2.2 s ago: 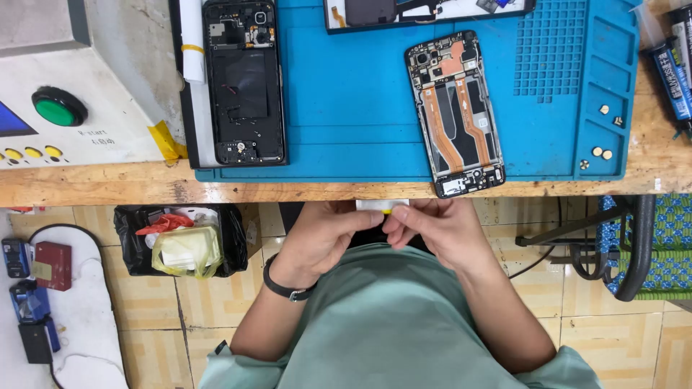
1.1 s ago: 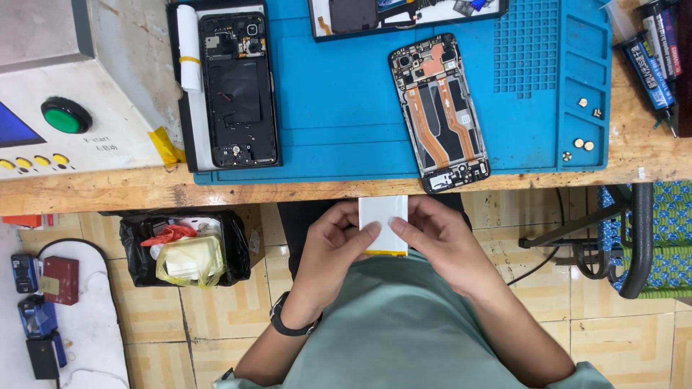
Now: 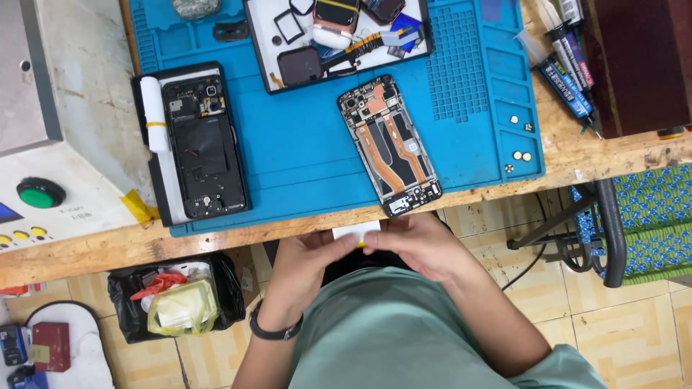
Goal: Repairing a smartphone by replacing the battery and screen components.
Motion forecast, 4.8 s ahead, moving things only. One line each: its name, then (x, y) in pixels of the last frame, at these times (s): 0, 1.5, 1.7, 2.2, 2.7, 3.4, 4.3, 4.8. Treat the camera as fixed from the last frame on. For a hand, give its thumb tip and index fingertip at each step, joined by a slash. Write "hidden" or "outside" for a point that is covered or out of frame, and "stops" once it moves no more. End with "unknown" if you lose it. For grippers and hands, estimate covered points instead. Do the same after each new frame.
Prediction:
white phone battery with yellow edges: (356, 231) (449, 296) (495, 232) (372, 131) (435, 174) (382, 290) (367, 252) (362, 234)
open smartphone chassis with exposed circuit board: (389, 147) (370, 149) (375, 148) (380, 142) stops
left hand: (367, 234)/(347, 209) (369, 171)/(366, 181) (376, 174)/(374, 187) (371, 180)/(381, 168) (384, 219)/(326, 170) (354, 296)/(353, 293) (368, 267)/(366, 233) (360, 231)/(354, 204)
right hand: (368, 244)/(366, 220) (472, 284)/(423, 293) (504, 250)/(483, 217) (393, 137)/(380, 127) (435, 174)/(439, 161) (391, 295)/(386, 271) (378, 258)/(372, 236) (372, 227)/(370, 211)

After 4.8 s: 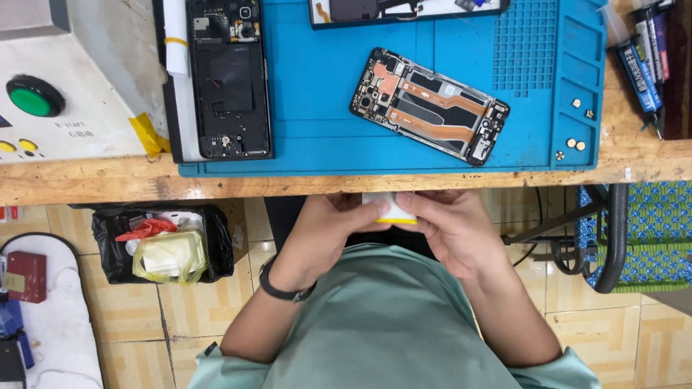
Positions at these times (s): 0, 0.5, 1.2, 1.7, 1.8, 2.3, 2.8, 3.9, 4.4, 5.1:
white phone battery with yellow edges: (389, 206) (398, 238) (384, 222) (398, 200) (395, 211) (449, 202) (466, 102) (439, 99) stops
left hand: (392, 202)/(385, 173) (380, 217)/(384, 213) (394, 239)/(394, 212) (403, 200)/(408, 169) (400, 224)/(401, 210) (447, 209)/(459, 191) (413, 150)/(444, 124) (429, 167)/(432, 134) stops
right hand: (402, 200)/(398, 184) (404, 240)/(387, 220) (404, 235)/(393, 221) (417, 199)/(417, 209) (413, 222)/(404, 221) (456, 260)/(469, 217) (504, 122)/(504, 104) (449, 130)/(451, 93) (451, 134)/(438, 93) (447, 141)/(434, 93)

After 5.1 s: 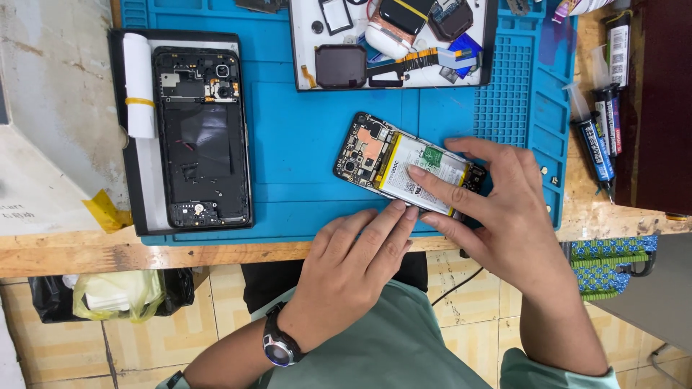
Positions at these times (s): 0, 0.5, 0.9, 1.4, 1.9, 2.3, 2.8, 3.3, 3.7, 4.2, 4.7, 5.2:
white phone battery with yellow edges: (424, 175) (423, 175) (424, 175) (430, 174) (493, 170) (516, 233) (437, 169) (434, 165) (435, 163) (432, 162) (434, 156) (431, 155)
left hand: (408, 240)/(414, 213) (409, 241)/(414, 212) (409, 242)/(412, 213) (409, 244)/(414, 213) (401, 240)/(418, 212) (415, 248)/(421, 210) (409, 244)/(417, 215) (408, 251)/(417, 216) (362, 157)/(367, 133) (401, 177)/(394, 110) (412, 202)/(372, 128) (403, 186)/(401, 120)
right hand: (428, 216)/(416, 171) (426, 212)/(416, 171) (425, 207)/(416, 169) (440, 215)/(430, 167) (562, 178)/(543, 178) (577, 255)/(502, 212) (443, 205)/(432, 164) (437, 202)/(429, 162) (435, 202)/(428, 160) (432, 202)/(425, 160) (431, 195)/(425, 158) (431, 202)/(423, 160)

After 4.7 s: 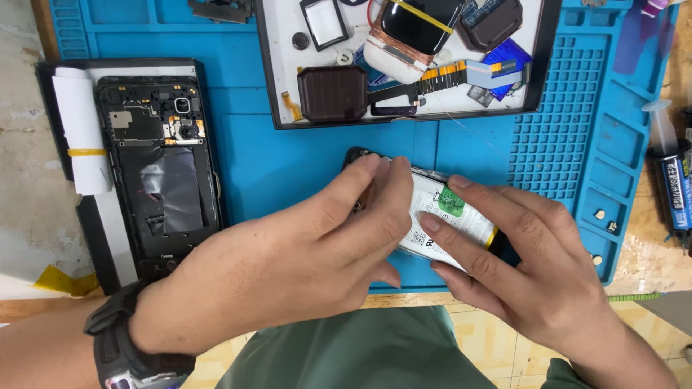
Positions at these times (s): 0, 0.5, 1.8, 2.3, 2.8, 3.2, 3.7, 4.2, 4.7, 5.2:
white phone battery with yellow edges: (440, 219) (435, 218) (435, 234) (433, 235) (428, 235) (429, 237) (428, 233) (434, 231) (432, 238) (429, 241)
left hand: (407, 277)/(356, 183) (395, 263)/(393, 179) (413, 285)/(429, 186) (408, 271)/(428, 185) (395, 269)/(425, 183) (404, 263)/(421, 186) (406, 269)/(416, 191) (422, 249)/(457, 181) (390, 261)/(417, 208) (394, 259)/(426, 219)
right hand: (435, 264)/(429, 220) (435, 268)/(426, 219) (422, 287)/(421, 234) (450, 346)/(419, 233) (433, 333)/(413, 231) (411, 331)/(401, 249) (400, 329)/(399, 250) (394, 341)/(405, 253) (428, 314)/(424, 284) (414, 319)/(426, 275)

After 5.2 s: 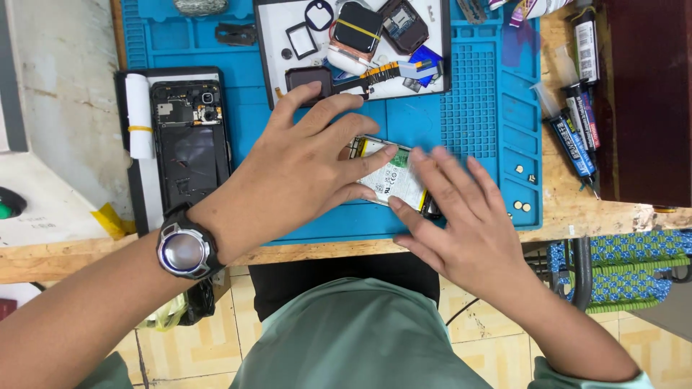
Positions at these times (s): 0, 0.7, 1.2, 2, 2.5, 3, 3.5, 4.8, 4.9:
white phone battery with yellow edges: (394, 174) (391, 178) (383, 176) (392, 173) (389, 176) (397, 174) (377, 240) (365, 168) (365, 168)
open smartphone chassis with exposed circuit board: (383, 169) (383, 169) (383, 169) (383, 169) (383, 169) (382, 169) (369, 231) (376, 167) (376, 167)
left hand: (371, 194)/(387, 151) (366, 194)/(383, 162) (404, 263)/(413, 230) (406, 245)/(421, 206) (405, 248)/(424, 213) (339, 301)/(351, 293) (352, 295)/(325, 219) (333, 252)/(296, 229) (334, 247)/(295, 230)
right hand: (390, 242)/(394, 201) (423, 241)/(392, 216) (371, 152)/(361, 141) (355, 137)/(353, 137) (358, 147)/(345, 134) (399, 219)/(403, 133) (357, 298)/(381, 202) (361, 222)/(362, 208) (348, 221)/(351, 208)

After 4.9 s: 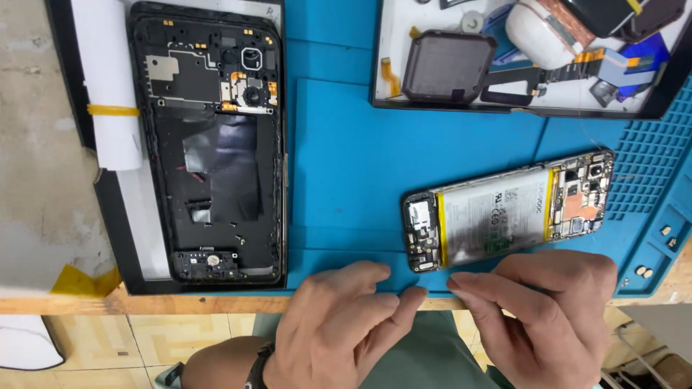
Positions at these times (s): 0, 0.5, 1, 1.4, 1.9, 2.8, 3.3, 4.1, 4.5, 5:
white phone battery with yellow edges: (495, 217) (495, 217) (495, 217) (495, 217) (495, 217) (500, 236) (488, 237) (477, 223) (488, 223) (493, 231)
open smartphone chassis with exposed circuit board: (507, 212) (507, 212) (507, 212) (507, 212) (507, 212) (510, 226) (498, 231) (489, 219) (500, 217) (507, 226)
left hand: (423, 310)/(384, 298) (415, 291)/(416, 247) (420, 294)/(416, 247) (421, 291)/(416, 245) (432, 301)/(429, 251) (536, 312)/(628, 284) (520, 304)/(570, 308) (512, 287)/(539, 275) (508, 276)/(543, 279) (528, 277)/(542, 286)
right hand: (454, 286)/(464, 271) (442, 287)/(441, 271) (437, 279)/(447, 265) (435, 276)/(449, 265) (457, 305)/(454, 270) outside (683, 312)/outside (630, 280)/(619, 272) (610, 265)/(602, 261) (581, 259)/(605, 258)

